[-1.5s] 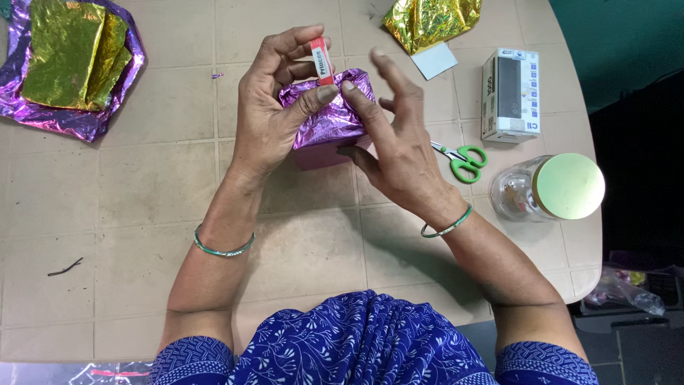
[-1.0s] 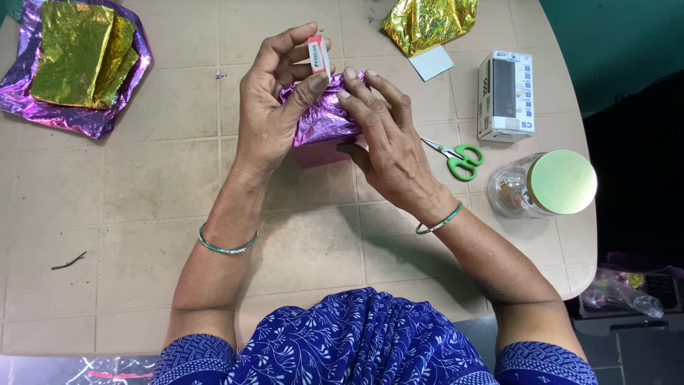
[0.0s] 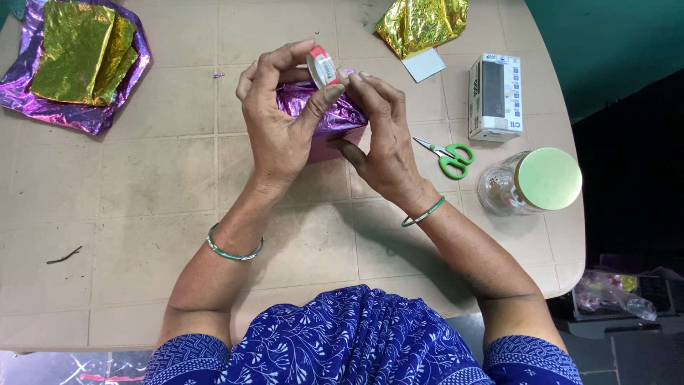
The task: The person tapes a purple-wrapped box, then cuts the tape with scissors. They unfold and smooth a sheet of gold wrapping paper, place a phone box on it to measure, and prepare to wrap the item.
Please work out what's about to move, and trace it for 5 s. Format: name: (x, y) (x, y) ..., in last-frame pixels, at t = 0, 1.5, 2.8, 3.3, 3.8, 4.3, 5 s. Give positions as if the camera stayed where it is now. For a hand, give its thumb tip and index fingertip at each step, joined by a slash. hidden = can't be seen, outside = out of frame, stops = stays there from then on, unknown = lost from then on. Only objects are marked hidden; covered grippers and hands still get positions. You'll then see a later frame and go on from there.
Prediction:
purple foil-wrapped box: (326, 113) (327, 116) (343, 111) stops
tape roll with red label: (323, 67) (330, 68) (345, 57) (354, 63) (375, 81) (379, 85) (377, 92)
left hand: (343, 92)/(311, 54) (366, 144)/(349, 99) (363, 135)/(349, 104) (363, 138)/(344, 103) (361, 137)/(347, 93) (357, 140)/(352, 91) (352, 150)/(350, 84)
right hand: (330, 143)/(353, 77) (349, 79)/(354, 67) (358, 64)/(373, 60) (374, 68)/(382, 66) (387, 84)/(400, 75) (393, 93)/(403, 78) (396, 92)/(395, 79)

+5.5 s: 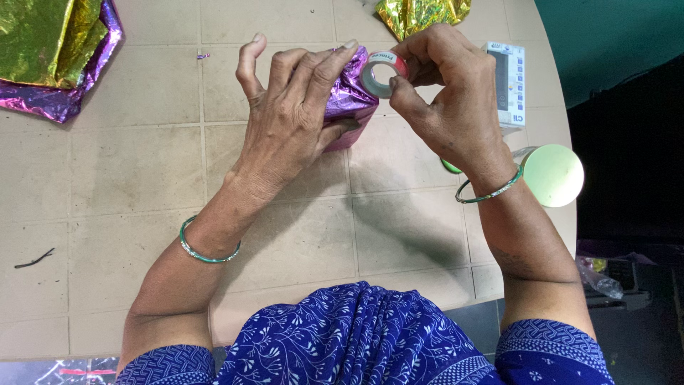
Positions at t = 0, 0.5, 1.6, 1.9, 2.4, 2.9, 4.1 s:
purple foil-wrapped box: (342, 98) (345, 99) (344, 92) (342, 93) (346, 95) (350, 99) (350, 112)
tape roll with red label: (384, 74) (382, 70) (399, 89) stops
green-handled scissors: (450, 166) (450, 166) (450, 166) (450, 166) (450, 166) (450, 166) (472, 147)
left hand: (357, 129)/(353, 54) (351, 130)/(352, 77) (348, 118)/(369, 74) (347, 119)/(364, 84) (359, 117)/(381, 80) (360, 112)/(376, 76) (352, 94)/(369, 60)
right hand: (393, 74)/(398, 57) (385, 81)/(399, 61) (404, 98)/(408, 69) (396, 99)/(405, 76) (396, 102)/(407, 83) (397, 100)/(409, 82) (434, 159)/(455, 131)

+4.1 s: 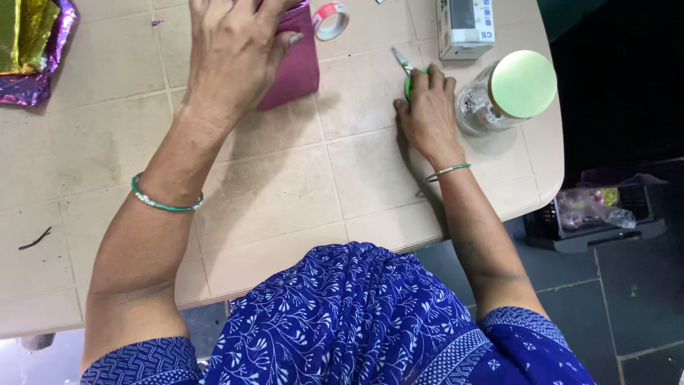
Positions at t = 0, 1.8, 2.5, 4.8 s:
purple foil-wrapped box: (286, 59) (280, 49) (310, 15) outside
tape roll with red label: (330, 20) (314, 5) outside (400, 15)
green-handled scissors: (410, 73) (413, 56) (407, 65) (417, 63)
left hand: (286, 39)/outside (276, 35)/outside (315, 2)/outside outside
right hand: (400, 103)/(417, 68) (413, 69)/(402, 82) (407, 75)/(403, 70) (433, 73)/(371, 78)

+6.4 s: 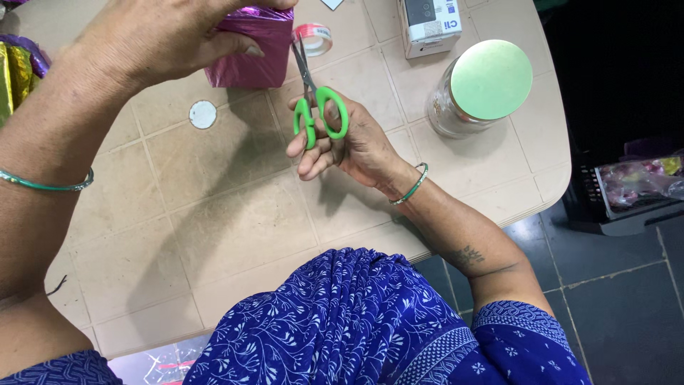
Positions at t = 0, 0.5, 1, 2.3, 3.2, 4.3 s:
tape roll with red label: hidden (318, 52) (324, 43) (318, 36) (313, 51) (311, 50)
right hand: (335, 97)/(295, 104) (335, 94)/(297, 98) (329, 98)/(304, 101) (325, 103)/(308, 94) (322, 107)/(299, 98) (334, 103)/(294, 99)

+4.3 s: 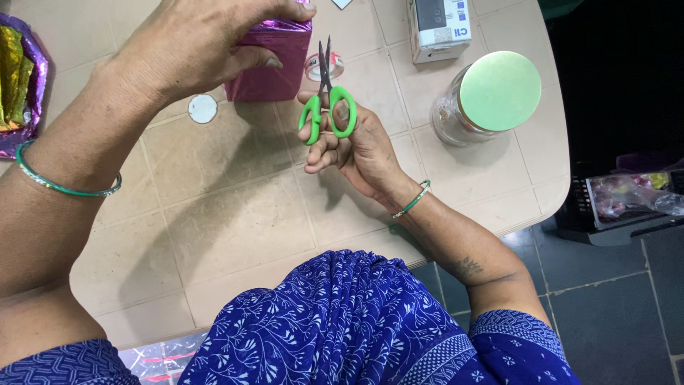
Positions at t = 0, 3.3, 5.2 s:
purple foil-wrapped box: (269, 56) (213, 4) (213, 4)
green-handled scissors: (326, 94) (337, 55) (330, 51)
left hand: (269, 61)/(295, 8) outside (190, 42)/(179, 24)
right hand: (345, 104)/(304, 99) (351, 72)/(360, 59) (344, 61)/(351, 52)

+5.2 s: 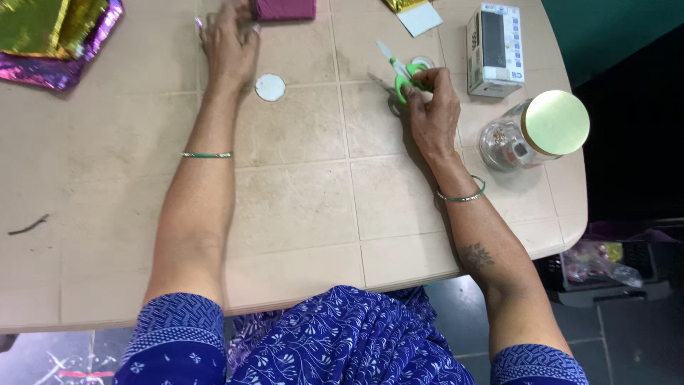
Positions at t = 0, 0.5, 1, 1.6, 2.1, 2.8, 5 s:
green-handled scissors: (402, 73) (408, 64) (414, 76) (423, 78) (414, 74) (410, 82) (410, 82)
right hand: (409, 85)/(419, 78) (413, 77)/(424, 70) (422, 90)/(432, 81) (439, 81)/(455, 66) (432, 76)/(441, 66) (356, 56)/(371, 35) outside

